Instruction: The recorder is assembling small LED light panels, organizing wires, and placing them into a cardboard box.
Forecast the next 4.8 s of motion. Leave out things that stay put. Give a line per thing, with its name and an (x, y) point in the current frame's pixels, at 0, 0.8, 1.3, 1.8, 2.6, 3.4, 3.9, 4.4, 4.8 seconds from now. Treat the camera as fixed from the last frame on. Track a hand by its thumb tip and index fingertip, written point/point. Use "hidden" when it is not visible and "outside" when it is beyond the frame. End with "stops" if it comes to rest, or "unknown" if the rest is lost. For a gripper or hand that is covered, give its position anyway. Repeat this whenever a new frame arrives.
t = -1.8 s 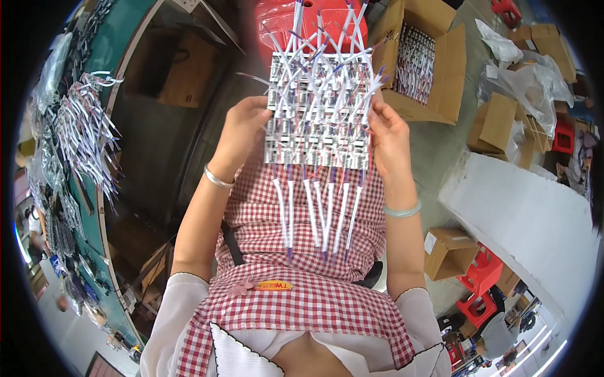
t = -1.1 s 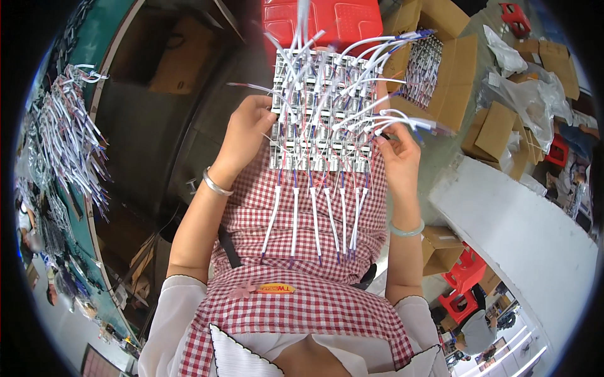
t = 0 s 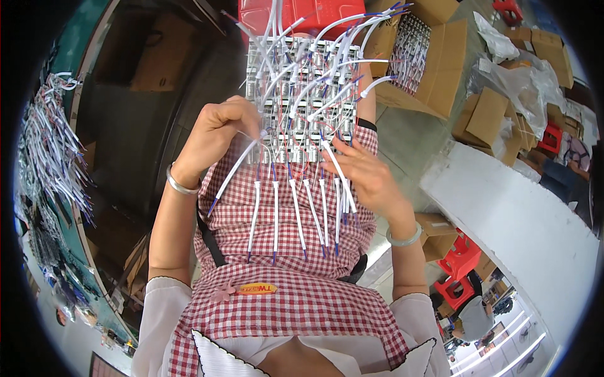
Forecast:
left hand: (235, 132)/(254, 135) (245, 136)/(257, 138) (264, 131)/(272, 128) (274, 157)/(266, 128) (276, 157)/(280, 148) (262, 137)/(263, 123) (261, 157)/(266, 147) (261, 156)/(261, 148) (285, 106)/(287, 93)
right hand: (351, 172)/(328, 165) (335, 179)/(324, 162) (339, 162)/(327, 146) (337, 167)/(325, 149) (323, 141)/(300, 128) (311, 198)/(298, 181) (317, 185)/(301, 172) (373, 129)/(374, 111) (347, 92)/(347, 68)

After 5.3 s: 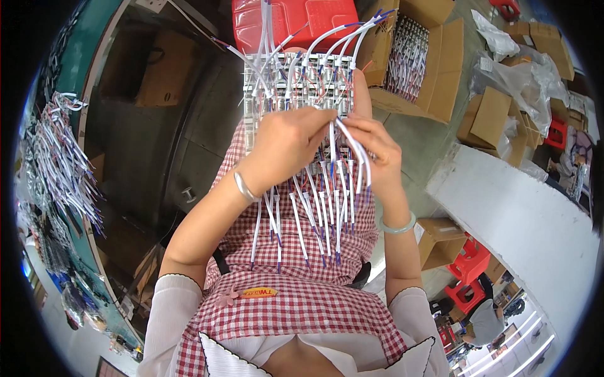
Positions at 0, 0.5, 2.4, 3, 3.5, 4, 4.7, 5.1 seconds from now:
left hand: (322, 127)/(333, 113) (313, 163)/(321, 147) (273, 125)/(276, 114) (288, 101)/(289, 88) (288, 157)/(295, 141) (268, 105)/(264, 92) (258, 133)/(258, 123) (260, 142)/(261, 131)
right hand: (350, 142)/(346, 128) (356, 163)/(344, 146) (316, 165)/(310, 153) (309, 205)/(308, 168) (336, 153)/(331, 127) (295, 165)/(291, 140) (286, 162)/(276, 139) (288, 162)/(280, 139)

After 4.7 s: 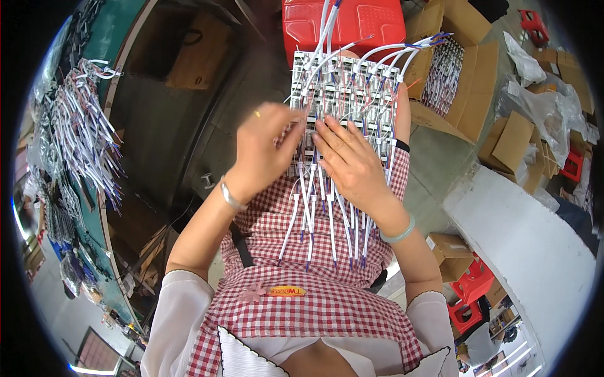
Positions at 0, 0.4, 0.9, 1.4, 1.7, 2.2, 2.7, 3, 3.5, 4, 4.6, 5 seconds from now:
left hand: (303, 128)/(305, 117) (302, 137)/(306, 126) (290, 168)/(306, 145) (316, 65)/(319, 44) (308, 99)/(317, 86) (300, 146)/(317, 125) (306, 150)/(316, 126) (305, 152)/(316, 126) (307, 153)/(318, 129) (305, 152)/(318, 128) (314, 149)/(325, 122) (319, 153)/(330, 127)
right hand: (325, 160)/(318, 136) (327, 160)/(322, 137) (330, 161)/(322, 140) (392, 80)/(394, 53) (387, 105)/(384, 86) (369, 162)/(362, 133) (365, 194)/(372, 148) (351, 120)/(333, 104) (357, 148)/(336, 128) (367, 93)/(357, 75) (358, 165)/(341, 139) (371, 162)/(378, 133)

